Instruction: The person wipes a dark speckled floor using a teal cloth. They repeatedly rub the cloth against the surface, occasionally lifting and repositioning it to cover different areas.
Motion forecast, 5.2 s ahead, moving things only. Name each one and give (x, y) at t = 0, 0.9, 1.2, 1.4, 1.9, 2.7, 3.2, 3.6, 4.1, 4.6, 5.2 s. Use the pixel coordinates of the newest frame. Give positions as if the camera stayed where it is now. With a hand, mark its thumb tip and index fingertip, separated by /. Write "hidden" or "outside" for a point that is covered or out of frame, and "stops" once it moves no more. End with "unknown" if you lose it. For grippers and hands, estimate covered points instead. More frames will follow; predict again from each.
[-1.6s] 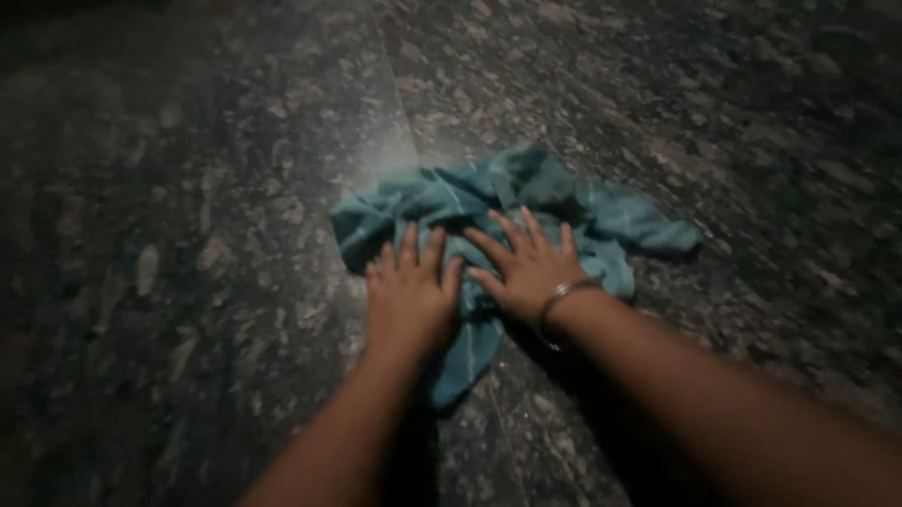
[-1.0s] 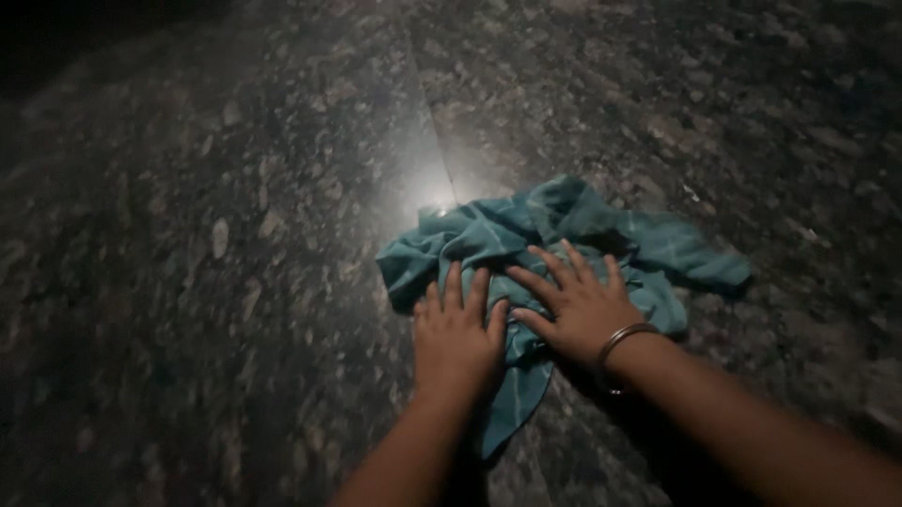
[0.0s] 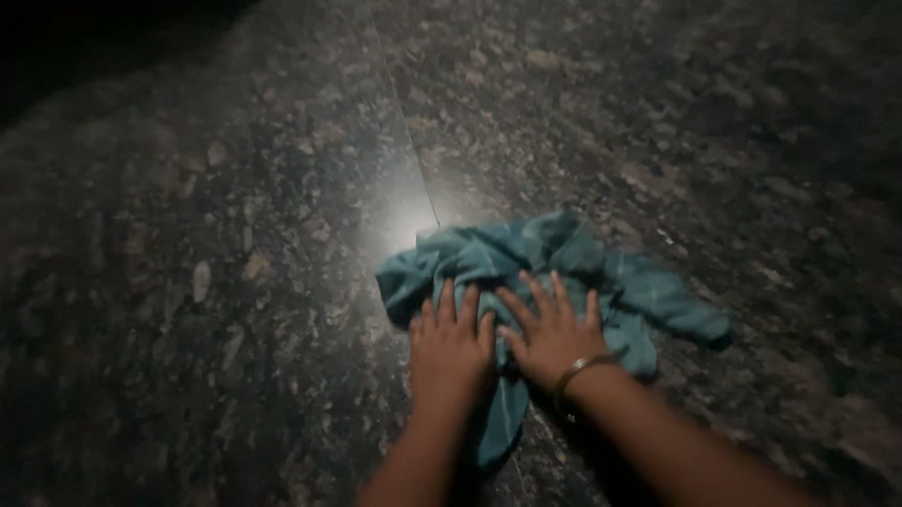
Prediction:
teal cloth: (524, 293) (496, 279) (491, 225) (491, 241) (556, 340) (739, 250) (652, 327) (530, 323) (525, 230) (538, 200) (517, 317)
left hand: (490, 319)/(468, 287) (466, 308)/(442, 278) (465, 249)/(447, 222) (469, 264)/(448, 235) (538, 375)/(507, 337) (698, 256)/(686, 216) (603, 344)/(588, 295) (507, 371)/(484, 324) (498, 252)/(483, 223) (509, 213)/(496, 187) (503, 309)/(492, 320)
right hand: (504, 332)/(504, 287) (479, 318)/(475, 275) (474, 255)/(473, 221) (476, 269)/(475, 232) (551, 390)/(541, 335) (710, 280)/(720, 234) (610, 366)/(622, 310) (550, 375)/(530, 321) (529, 265)/(524, 225) (534, 231)/(534, 194) (562, 313)/(540, 293)

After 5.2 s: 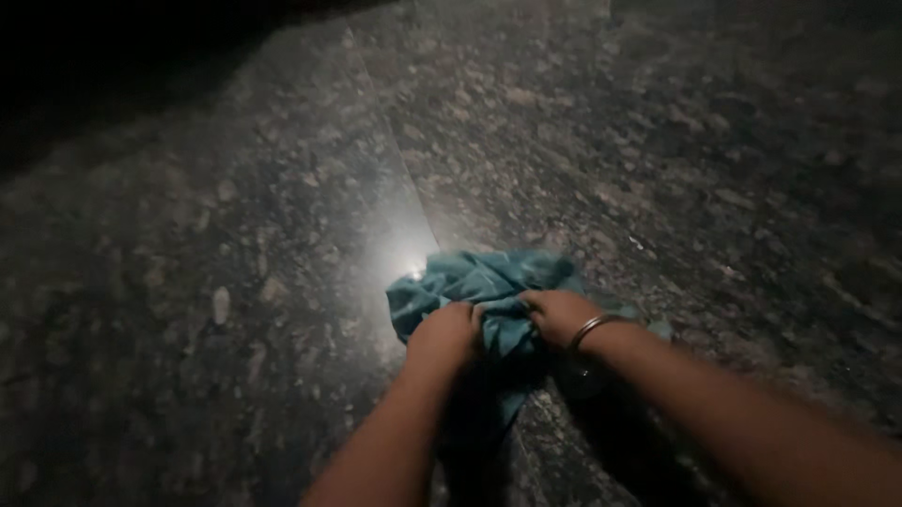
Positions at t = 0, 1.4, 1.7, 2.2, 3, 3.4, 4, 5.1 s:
teal cloth: (493, 317) outside outside (621, 80) (536, 285) (518, 244) (506, 193) (586, 298)
left hand: (480, 310)/(472, 321) outside outside outside (541, 287)/(512, 264) (538, 283)/(530, 258) (522, 215)/(513, 194) (615, 339)/(589, 308)
right hand: (531, 312)/(512, 296) outside outside outside (575, 287)/(568, 255) (553, 277)/(556, 244) (536, 213)/(538, 189) (628, 341)/(625, 305)

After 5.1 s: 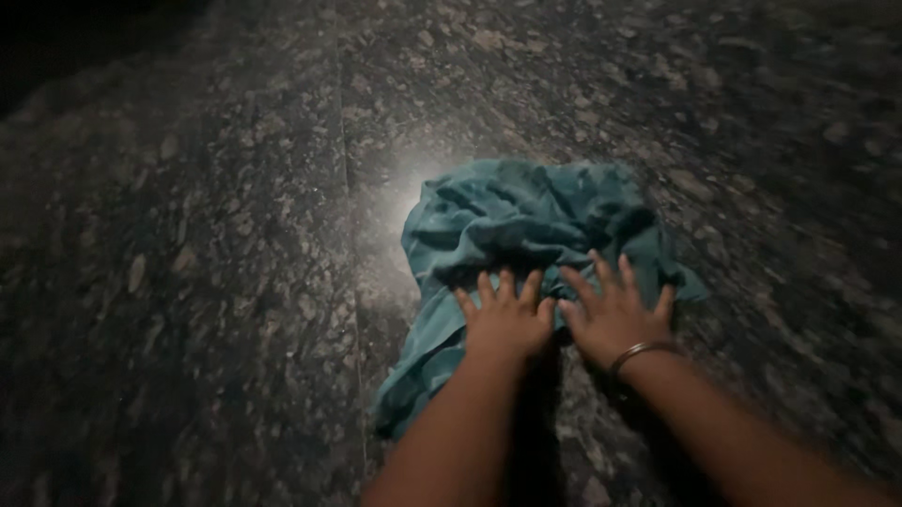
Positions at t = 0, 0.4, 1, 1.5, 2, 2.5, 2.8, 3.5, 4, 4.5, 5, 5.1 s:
teal cloth: (528, 261) (518, 169) (521, 152) (497, 308) (484, 287) (464, 170) (462, 214) (459, 323) (455, 304) (447, 236) (436, 158) (439, 144)
left hand: (550, 303)/(533, 270) (539, 196)/(525, 173) (535, 189)/(524, 165) (510, 360)/(489, 319) (476, 326)/(476, 287) (454, 169)/(455, 171) (451, 223)/(454, 217) (456, 364)/(441, 333) (455, 331)/(441, 298) (451, 268)/(437, 225) (451, 174)/(433, 149) (454, 158)/(433, 133)
right hand: (564, 305)/(570, 268) (547, 201)/(554, 172) (541, 201)/(552, 167) (525, 379)/(538, 325) (529, 304)/(552, 298) (493, 168)/(511, 176) (496, 220)/(518, 227) (511, 361)/(527, 312) (505, 330)/(513, 277) (485, 258)/(496, 222) (466, 166)/(473, 141) (470, 151)/(477, 126)

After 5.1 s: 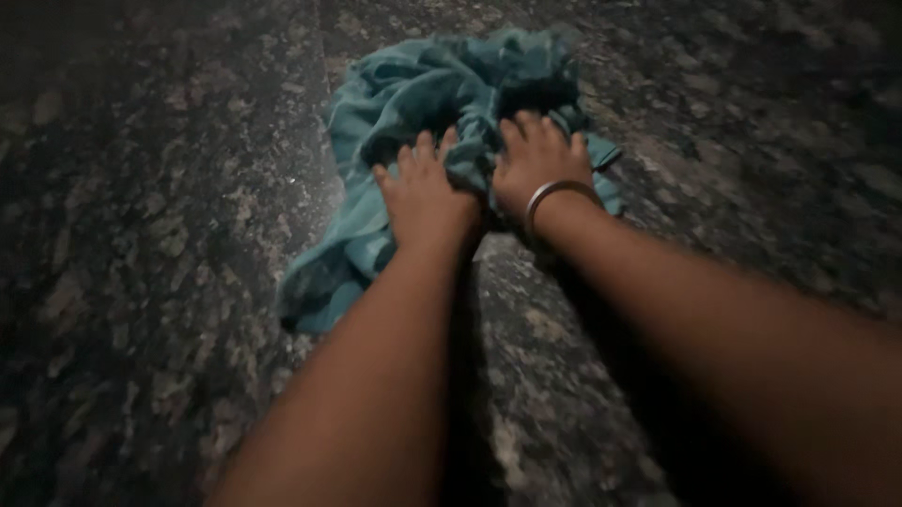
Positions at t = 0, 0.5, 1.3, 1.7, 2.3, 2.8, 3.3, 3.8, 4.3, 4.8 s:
teal cloth: (454, 144) (477, 171) (662, 401) (639, 276) (603, 172) (588, 188) (602, 362) (562, 381) (545, 329) (521, 223)
left hand: (477, 167)/(445, 126) (509, 211)/(480, 152) (694, 484)/(664, 397) (650, 335)/(627, 263) (623, 199)/(599, 145) (592, 234)/(570, 175) (575, 417)/(561, 351) (555, 437)/(532, 375) (519, 380)/(516, 313) (536, 267)/(507, 207)
right hand: (499, 156)/(508, 118) (537, 188)/(547, 147) (733, 459)/(754, 394) (697, 319)/(713, 262) (652, 188)/(668, 151) (643, 213)/(656, 171) (672, 413)/(699, 342) (643, 428)/(666, 354) (617, 371)/(637, 306) (573, 254)/(591, 206)

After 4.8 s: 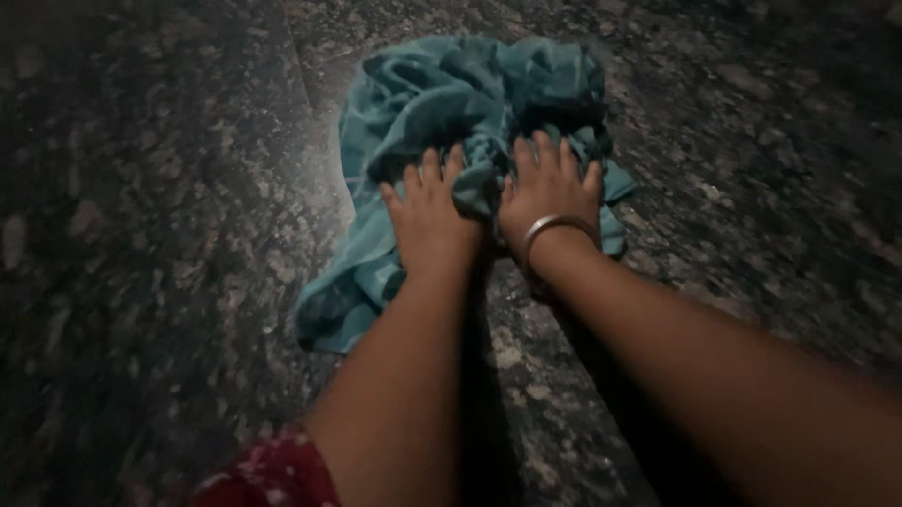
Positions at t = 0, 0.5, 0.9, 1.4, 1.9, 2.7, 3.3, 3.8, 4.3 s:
teal cloth: (465, 155) (462, 148) (477, 277) outside hidden hidden hidden hidden hidden
left hand: (479, 191)/(453, 142) (473, 171)/(453, 126) (471, 322)/(473, 268) unknown
right hand: (509, 177)/(524, 137) (509, 154)/(520, 121) (574, 306)/(560, 262) unknown

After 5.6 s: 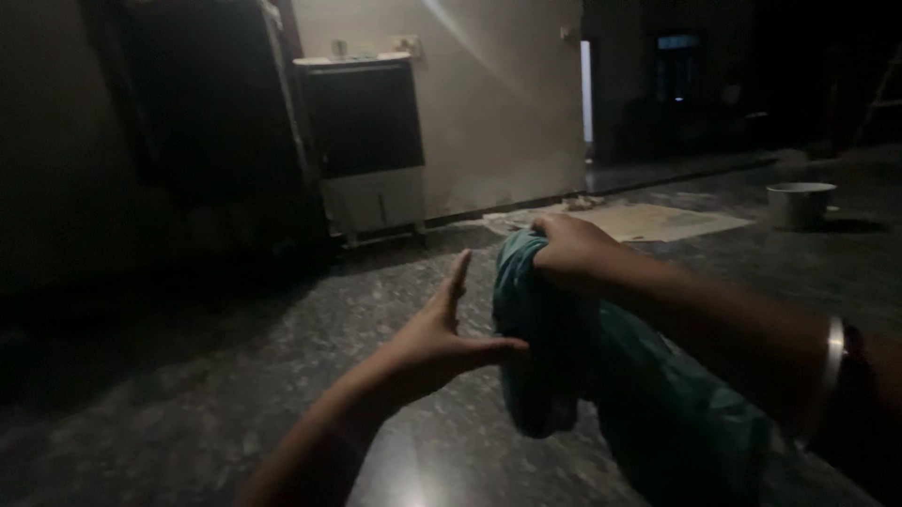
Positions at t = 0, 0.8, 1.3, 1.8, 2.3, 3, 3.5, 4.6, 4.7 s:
teal cloth: (599, 359) (363, 293) (410, 306) (420, 311) (406, 320) (360, 339) (401, 346) (425, 391) (425, 391)
left hand: (527, 345)/(463, 246) (381, 312)/(341, 287) (357, 297)/(372, 299) (361, 292)/(364, 290) (341, 321)/(345, 317) (269, 341)/(271, 330) (334, 312)/(338, 307) (369, 405)/(358, 395) (385, 411)/(377, 404)
right hand: (536, 258)/(530, 228) (352, 210)/(362, 195) (442, 256)/(445, 261) (468, 284)/(465, 288) (451, 289)/(448, 282) (422, 290)/(422, 292) (462, 334)/(463, 315) (462, 401)/(469, 379) (461, 407)/(465, 389)

